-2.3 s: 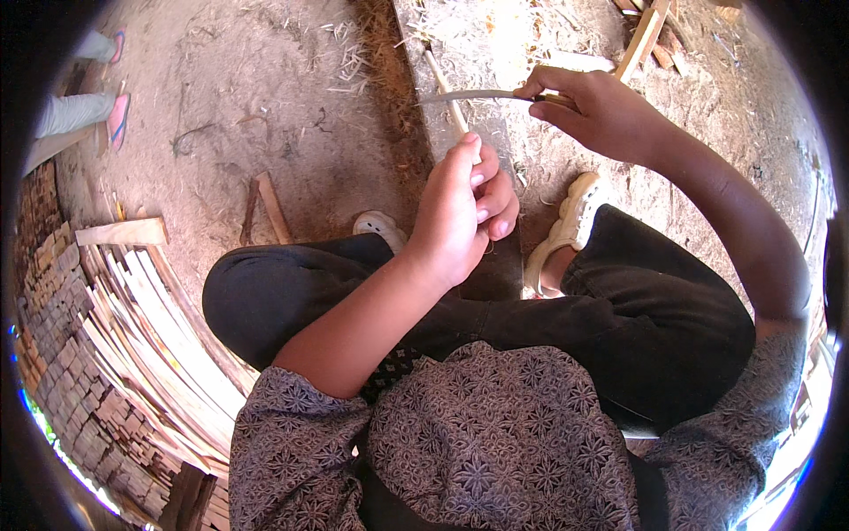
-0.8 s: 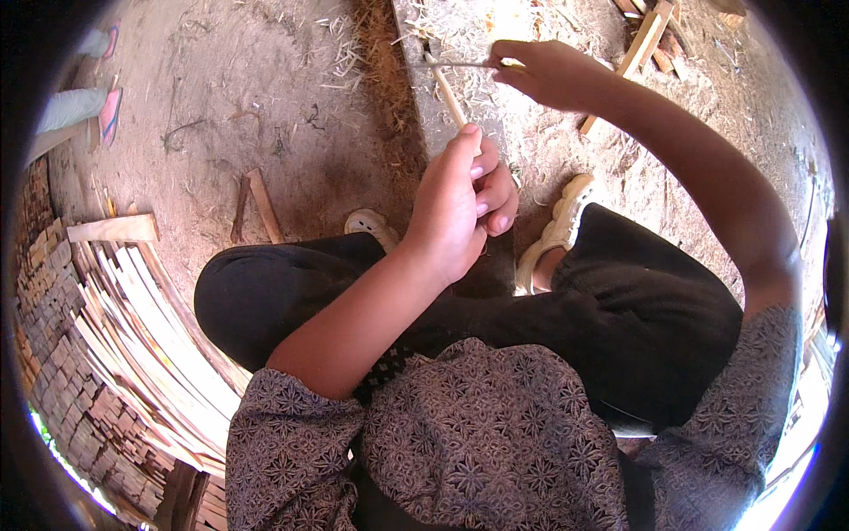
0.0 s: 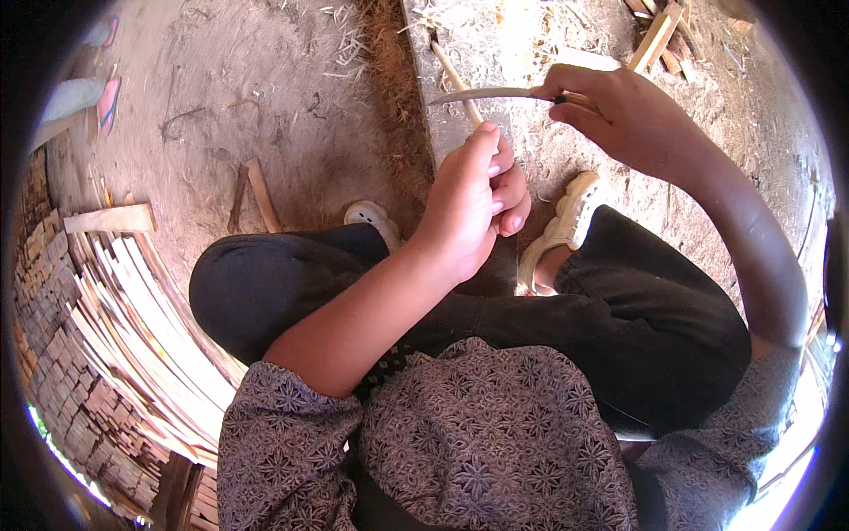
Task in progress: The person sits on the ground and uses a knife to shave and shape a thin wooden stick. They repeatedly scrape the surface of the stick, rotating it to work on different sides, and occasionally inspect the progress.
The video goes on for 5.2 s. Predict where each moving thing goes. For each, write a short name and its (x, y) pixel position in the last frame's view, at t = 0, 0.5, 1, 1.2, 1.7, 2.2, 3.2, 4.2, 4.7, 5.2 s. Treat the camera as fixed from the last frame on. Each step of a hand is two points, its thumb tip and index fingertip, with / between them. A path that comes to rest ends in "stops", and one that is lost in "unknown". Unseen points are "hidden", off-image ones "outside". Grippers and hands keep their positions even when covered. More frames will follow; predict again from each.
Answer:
thin pale wooden stick: (471, 109) (471, 106) (470, 103) (467, 113) (466, 103) (467, 108) (462, 111) (466, 118) stops
narrow-bladed carving knife: (517, 92) (499, 71) (499, 52) (528, 105) (485, 56) (471, 64) (523, 95) (494, 57) (492, 68) (494, 64)
right hand: (550, 106)/(545, 94) (526, 87)/(526, 75) (511, 64)/(514, 55) (562, 124)/(559, 110) (504, 68)/(506, 59) (493, 78)/(493, 65) (558, 113)/(554, 99) (510, 66)/(513, 59) (515, 77)/(516, 69) (516, 80)/(520, 71)

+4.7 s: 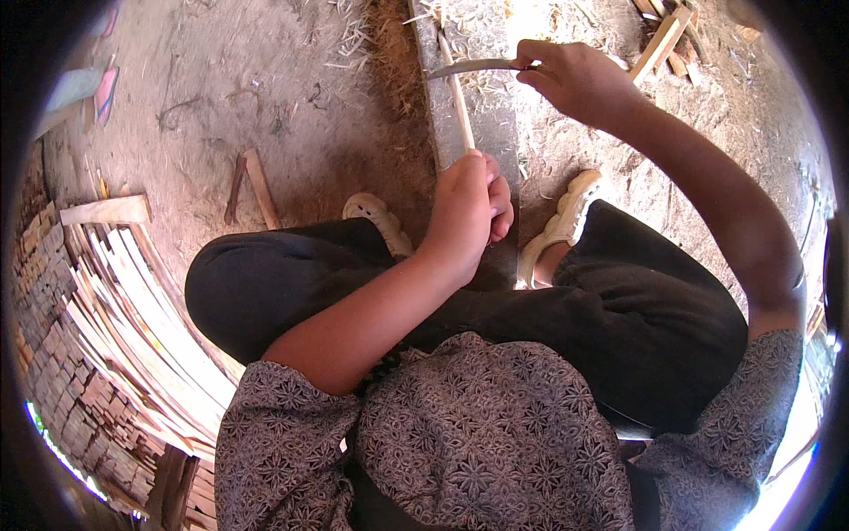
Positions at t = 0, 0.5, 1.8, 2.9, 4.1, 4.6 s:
thin pale wooden stick: (464, 123) (469, 118) (437, 91) (471, 97) (493, 98) (478, 99)
narrow-bladed carving knife: (499, 64) (501, 60) (516, 68) (522, 97) (499, 72) (500, 99)
left hand: (483, 154)/(491, 184) (486, 144)/(495, 175) (428, 115)/(410, 139) (452, 122)/(421, 121) (476, 139)/(455, 137) (462, 133)/(430, 135)
right hand: (522, 73)/(523, 66) (523, 77)/(527, 68) (551, 96)/(540, 76) (558, 134)/(538, 104) (551, 120)/(518, 83) (558, 154)/(522, 105)

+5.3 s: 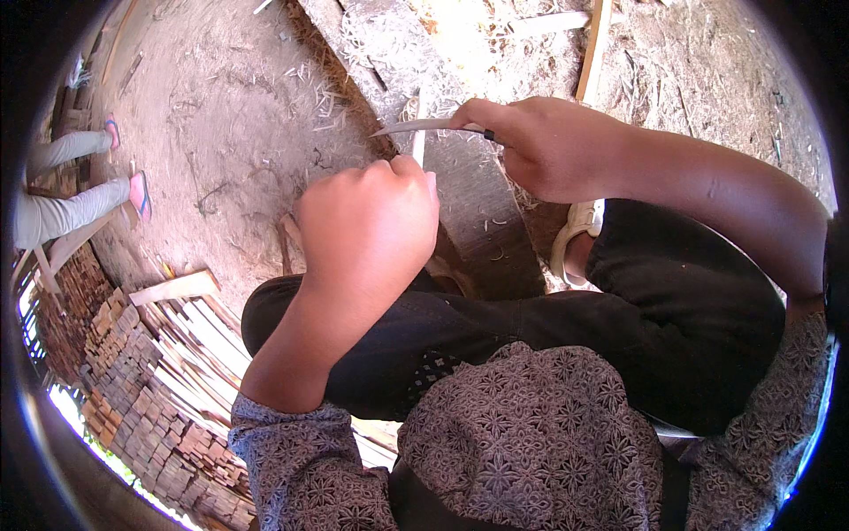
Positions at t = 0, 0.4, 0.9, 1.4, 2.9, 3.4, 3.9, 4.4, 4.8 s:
thin pale wooden stick: (419, 143) (422, 133) (413, 146) (417, 135) (419, 156) (419, 142) (440, 155) (416, 176) (435, 191)
narrow-bladed carving knife: (443, 123) (436, 153) (444, 116) (431, 145) (533, 74) hidden (515, 110) (532, 147) (541, 140)
left hand: (424, 178)/(396, 196) (425, 181)/(398, 193) (417, 179)/(390, 196) (420, 181)/(393, 198) (448, 191)/(426, 184) (433, 184)/(424, 176) (457, 194)/(458, 187) (432, 195)/(422, 179) (449, 222)/(445, 207)
right hand: (516, 148)/(465, 122) (479, 170)/(463, 155) (478, 125)/(468, 113) (468, 158)/(463, 141) (556, 93)/(527, 63) unknown

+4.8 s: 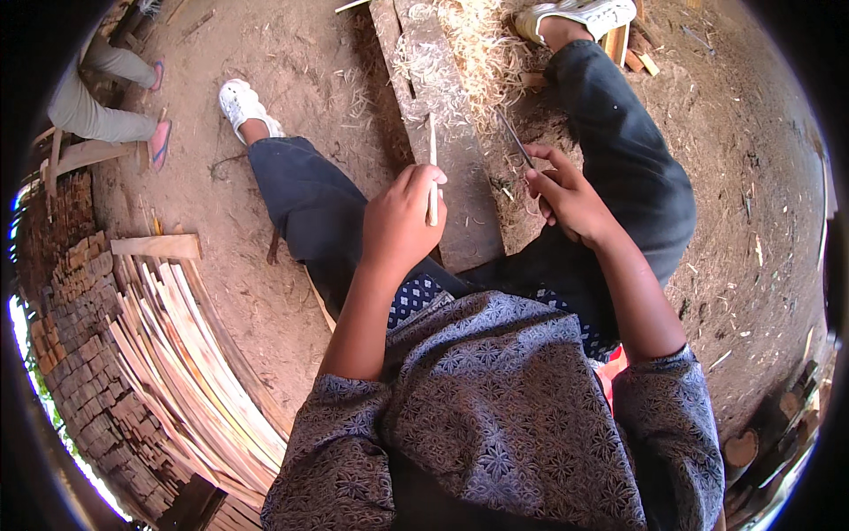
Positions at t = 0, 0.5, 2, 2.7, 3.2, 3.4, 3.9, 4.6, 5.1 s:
narrow-bladed carving knife: (521, 149) (495, 138) (454, 140) (435, 127) (445, 116) (453, 135) (443, 125) (448, 125) (435, 119)
left hand: (438, 194)/(437, 180) (429, 179)/(424, 165) (471, 204)/(447, 209) (468, 193)/(446, 197) (469, 188)/(447, 194) (462, 185)/(444, 192) (465, 186)/(448, 192) (459, 183)/(447, 185) (464, 182)/(453, 185)
right hand: (527, 173)/(522, 153) (501, 163)/(497, 142) (473, 149)/(472, 140) (457, 140)/(456, 129) (469, 131)/(464, 119) (471, 148)/(466, 137) (459, 141)/(457, 130) (465, 138)/(462, 127) (454, 131)/(450, 121)

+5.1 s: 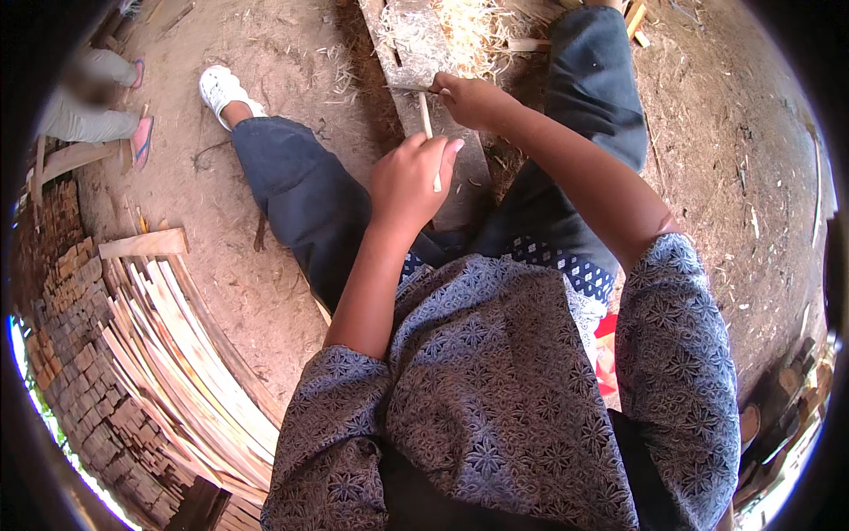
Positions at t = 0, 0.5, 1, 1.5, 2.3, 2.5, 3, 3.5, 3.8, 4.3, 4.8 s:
thin pale wooden stick: (427, 127) (427, 134) (418, 137) (419, 131) (419, 133) (420, 128) (412, 128) (408, 127) (413, 123) (423, 132) (428, 133)
narrow-bladed carving knife: (422, 89) (435, 108) (440, 135) (446, 115) (449, 124) (420, 86) (435, 108) (431, 139) (427, 85) (433, 116) (447, 127)
left hand: (456, 146)/(444, 151) (450, 147)/(439, 153) (438, 147)/(431, 159) (440, 142)/(435, 153) (438, 143)/(437, 150) (438, 138)/(438, 148) (418, 138)/(427, 151) (409, 139)/(422, 154) (416, 136)/(425, 151) (448, 148)/(440, 155) (451, 147)/(443, 152)
right hand: (442, 100)/(438, 91) (453, 121)/(448, 111) (465, 145)/(459, 135) (454, 124)/(452, 114) (460, 136)/(458, 125) (437, 98)/(438, 90) (454, 122)/(450, 113) (456, 151)/(450, 139) (443, 98)/(442, 91) (458, 125)/(452, 115) (468, 137)/(463, 128)

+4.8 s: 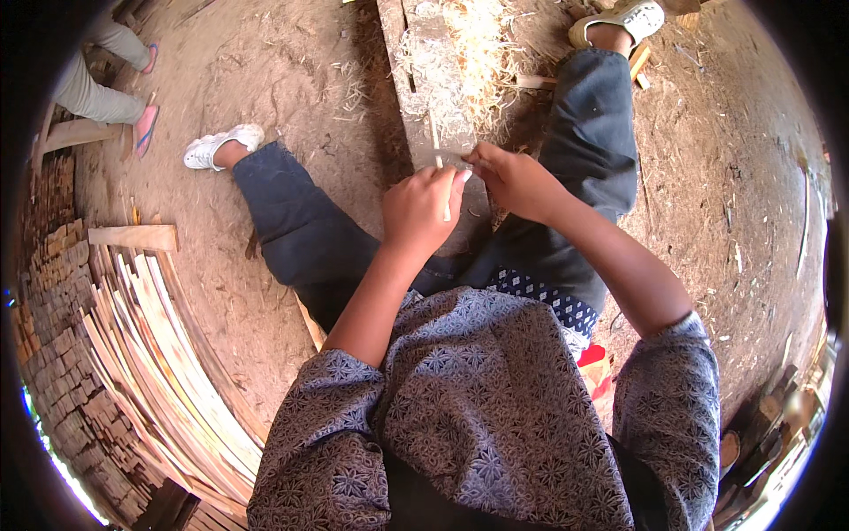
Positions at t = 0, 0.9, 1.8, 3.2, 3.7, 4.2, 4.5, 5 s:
thin pale wooden stick: (439, 161) (437, 150) (445, 150) (450, 154) (453, 150) (449, 146) (438, 148) (428, 145)
narrow-bladed carving knife: (456, 157) (453, 155) (445, 117) (468, 150) (465, 132) (446, 118) (461, 158) (449, 121)
left hand: (460, 176)/(451, 180) (457, 163)/(452, 170) (470, 165)/(461, 173) (477, 167)/(466, 177) (480, 162)/(466, 177) (473, 156)/(460, 171) (456, 152)/(449, 171) (441, 150)/(430, 173)
right hand: (476, 168)/(472, 159) (477, 168)/(473, 158) (459, 129)/(459, 123) (485, 164)/(483, 153) (478, 144)/(476, 136) (463, 130)/(461, 121) (476, 164)/(473, 154) (459, 133)/(459, 123)

